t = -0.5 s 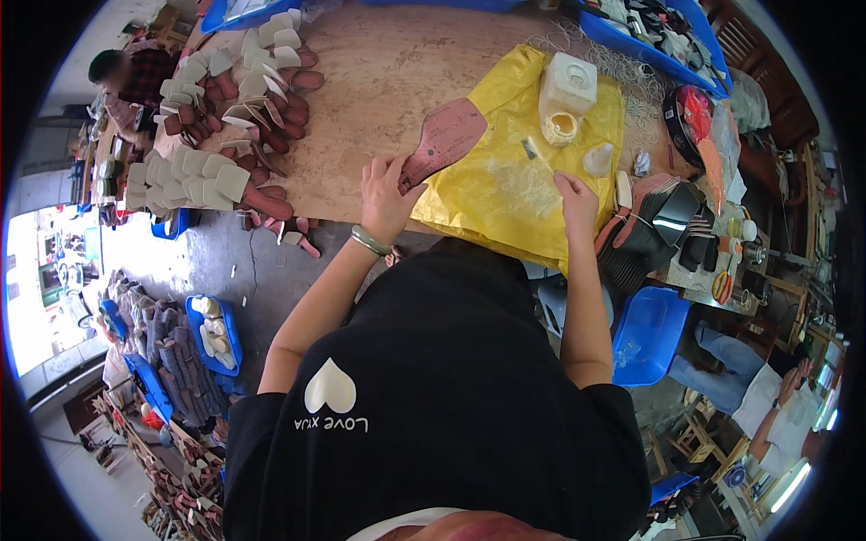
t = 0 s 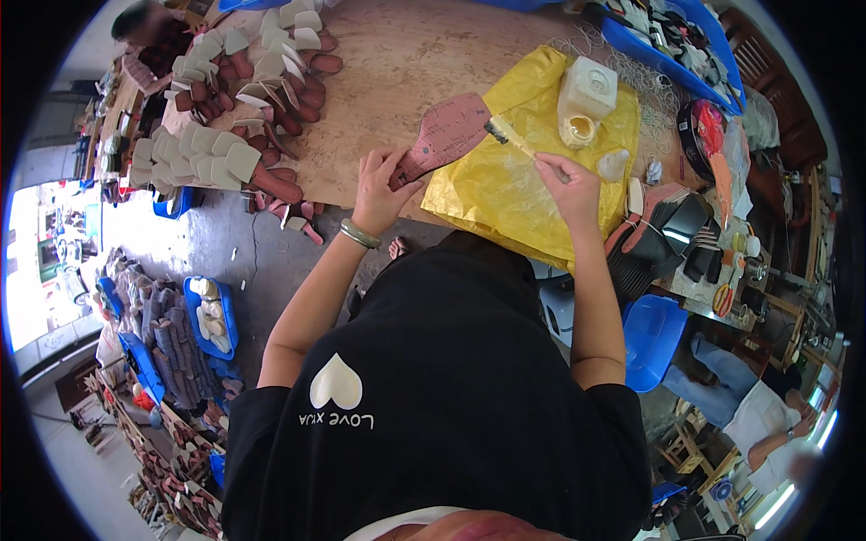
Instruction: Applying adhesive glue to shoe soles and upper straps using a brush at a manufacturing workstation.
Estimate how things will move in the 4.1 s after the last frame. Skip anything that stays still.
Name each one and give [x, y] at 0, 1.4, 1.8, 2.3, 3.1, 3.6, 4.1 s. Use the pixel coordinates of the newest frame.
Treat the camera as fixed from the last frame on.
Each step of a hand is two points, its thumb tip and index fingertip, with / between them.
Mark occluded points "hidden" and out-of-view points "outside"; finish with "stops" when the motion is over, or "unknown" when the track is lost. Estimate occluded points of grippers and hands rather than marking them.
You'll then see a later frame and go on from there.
reddish-pink shoe sole: [441, 138] [401, 134] [352, 122] [320, 147] hidden hidden hidden
glue brush with pale yellow handle: [516, 141] [470, 91] [401, 112] [308, 135] [420, 135] [427, 147] [436, 150]
left hand: [418, 183]/[407, 149] [380, 186]/[366, 150] [357, 174]/[331, 148] [324, 185]/[296, 163] [312, 179]/[304, 175] [319, 171]/[316, 178] [321, 169]/[325, 175]
right hand: [539, 162]/[540, 156] [506, 110]/[505, 103] [434, 131]/[432, 120] [340, 122]/[333, 115] [447, 150]/[452, 143] [453, 168]/[458, 160] [461, 174]/[466, 166]

